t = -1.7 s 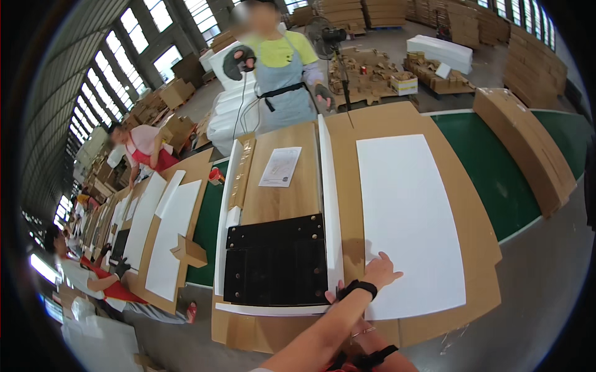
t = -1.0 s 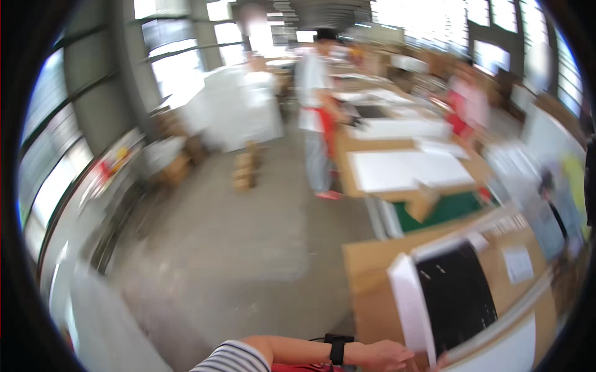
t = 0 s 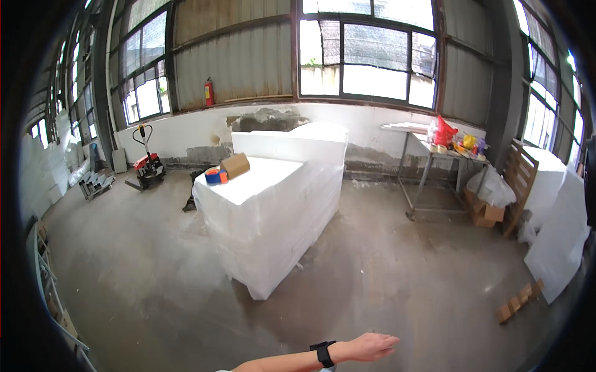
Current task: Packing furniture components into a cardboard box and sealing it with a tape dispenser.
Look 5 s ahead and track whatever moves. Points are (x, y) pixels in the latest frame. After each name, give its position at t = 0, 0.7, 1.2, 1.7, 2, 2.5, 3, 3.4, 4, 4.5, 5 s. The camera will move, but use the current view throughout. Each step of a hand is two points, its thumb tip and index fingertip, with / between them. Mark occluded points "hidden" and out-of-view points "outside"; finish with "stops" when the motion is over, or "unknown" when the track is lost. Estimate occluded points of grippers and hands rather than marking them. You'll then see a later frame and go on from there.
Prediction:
long white foam plank: (289, 147) (289, 147) (243, 159) (164, 185) outside hidden hidden hidden hidden hidden hidden
bunch of short white foam pieces: hidden (290, 126) (276, 174) (245, 318) outside hidden hidden hidden hidden hidden hidden
left hand: (387, 352)/(392, 343) (303, 227)/(300, 229) (305, 259)/(300, 265) (295, 292)/(285, 303) outside unknown
right hand: outside (333, 157)/(336, 145) unknown

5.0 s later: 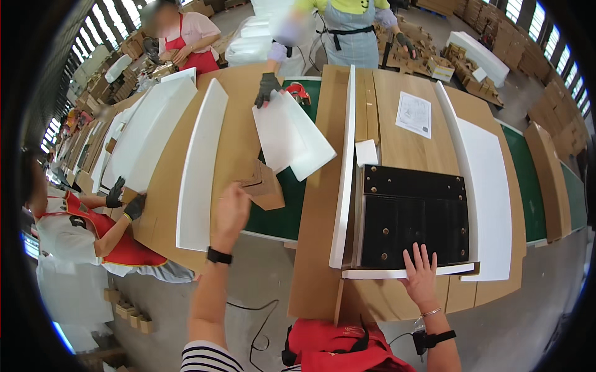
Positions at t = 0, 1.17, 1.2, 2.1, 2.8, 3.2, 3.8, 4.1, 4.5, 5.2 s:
white foam side strip: (461, 163) (461, 163) (461, 163) (461, 163) (461, 163) (461, 163) (449, 175) (452, 175) (454, 172) (460, 175)
brown cardboard corner protector: (470, 270) (470, 270) (470, 270) (470, 270) (470, 270) (455, 267) (456, 267) (461, 266) (457, 269) (449, 264)
left hand: (247, 197)/(239, 183) (318, 314)/(311, 311) (313, 312)/(307, 310) (341, 248)/(331, 253) (339, 251)/(334, 249) (351, 247)/(340, 238) (463, 246)/(476, 241) (462, 246)/(468, 242) (460, 245)/(469, 243) (486, 265)/(483, 248)
right hand: (401, 279)/(407, 251) (402, 278)/(407, 251) (402, 277)/(407, 251) (401, 272)/(402, 252) (439, 274)/(448, 259) (477, 263)/(471, 270) (472, 268)/(467, 264) (471, 271)/(468, 266) (459, 275)/(462, 268) (441, 274)/(446, 257)

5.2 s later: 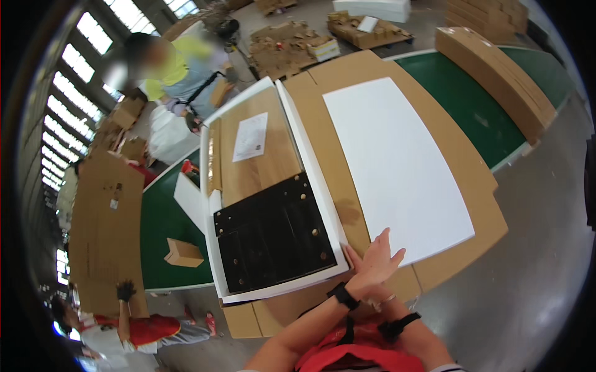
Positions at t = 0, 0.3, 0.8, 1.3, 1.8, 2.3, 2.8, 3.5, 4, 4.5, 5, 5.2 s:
large white foam sheet: (400, 167) (400, 167) (400, 165) (277, 169) (260, 195) (265, 188) (273, 193) (266, 188) stops
brown cardboard corner protector: (350, 263) (341, 260) (341, 261) (347, 262) (355, 263) (355, 264) (357, 266) (352, 267) (355, 266) (355, 266) (365, 260) (356, 264)
left hand: (401, 249)/(387, 229) (394, 242)/(363, 227) (389, 226)/(375, 229) (252, 254)/(245, 247) (226, 254)/(223, 244) (234, 255)/(232, 247) (280, 260)/(266, 245) (347, 270)/(350, 251) (339, 277)/(349, 252) (341, 274)/(352, 249) (349, 267)/(363, 247) (348, 269)/(353, 250)
right hand: (338, 278)/(341, 257) (330, 276)/(332, 258) (360, 287)/(362, 275) (345, 272)/(348, 260) (343, 274)/(354, 241) (344, 273)/(358, 234) (346, 275)/(358, 238) (363, 268)/(361, 258) unknown

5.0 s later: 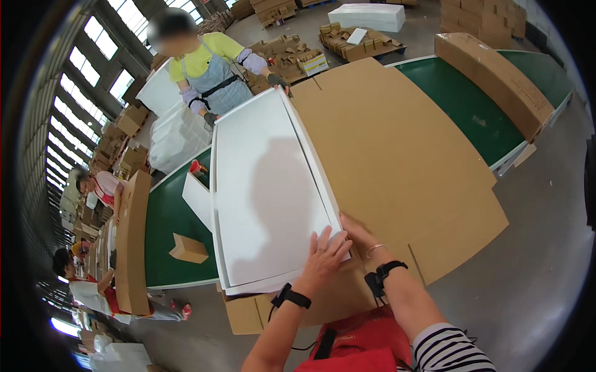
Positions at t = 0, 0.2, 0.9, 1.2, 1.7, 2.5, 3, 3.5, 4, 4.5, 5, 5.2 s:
large printed cardboard box: (340, 186) (340, 186) (338, 190) (336, 182) (336, 170) (301, 204) (265, 216) (224, 216) (228, 201) (232, 208) (235, 219) (232, 215)
left hand: (338, 263)/(349, 241) (337, 265)/(341, 244) (338, 265)/(341, 245) (337, 262)/(339, 242) (339, 253)/(345, 237) (244, 301)/(213, 288) (257, 293)/(249, 284) (255, 301)/(251, 284) (237, 235)/(240, 231) (227, 285)/(227, 283) (233, 300)/(247, 300) (227, 302)/(239, 289)
right hand: (341, 217)/(337, 216) (332, 221)/(328, 220) (444, 250)/(438, 248) (441, 255)/(445, 243) (391, 301)/(398, 286) (353, 317)/(350, 300) (323, 334)/(312, 304) (231, 291)/(223, 278) (233, 291)/(226, 280) (233, 291)/(228, 280) (228, 288)/(228, 283) (228, 287)/(229, 282)

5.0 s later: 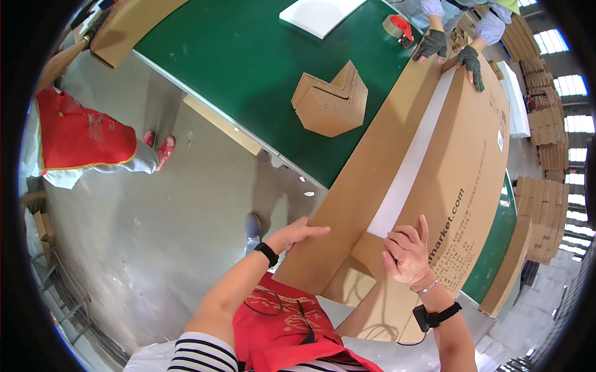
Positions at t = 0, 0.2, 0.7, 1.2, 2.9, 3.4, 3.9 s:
large printed cardboard box: (438, 177) (448, 178) (459, 187) (460, 179) (488, 259) stops
left hand: (328, 234)/(328, 233) (367, 266)/(360, 236) (385, 284)/(370, 240) (400, 205)/(386, 194) unknown
right hand: (387, 253)/(390, 246) (388, 252)/(393, 247) (394, 240)/(401, 231) (389, 231)/(426, 208) (310, 329)/(327, 331) outside outside

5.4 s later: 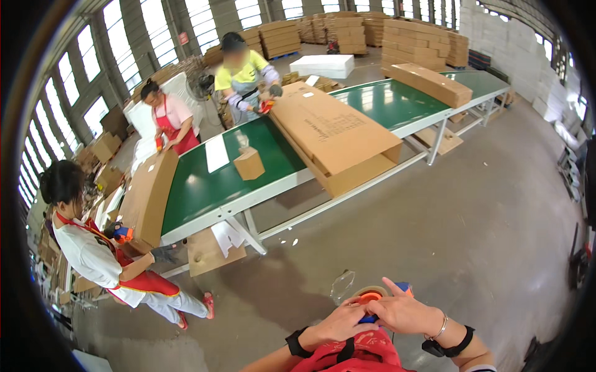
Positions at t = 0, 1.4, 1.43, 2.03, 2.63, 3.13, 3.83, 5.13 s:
blue and orange tape dispenser: (374, 303) (295, 112) (295, 116) (261, 140) (277, 134) (285, 126) (266, 140) (284, 149)
left hand: (376, 329)/(377, 308) (296, 131)/(296, 137) (298, 134)/(297, 140) (251, 150)/(257, 151) (269, 144)/(276, 142) (276, 139)/(284, 141) (255, 128)/(261, 136) (281, 157)/(280, 164)
right hand: (379, 317)/(375, 313) (310, 157)/(324, 142) (309, 156)/(325, 141) (312, 158)/(324, 141) (313, 158)/(307, 148) (297, 125)/(295, 131) (319, 92)/(320, 96) (331, 132)/(334, 135)

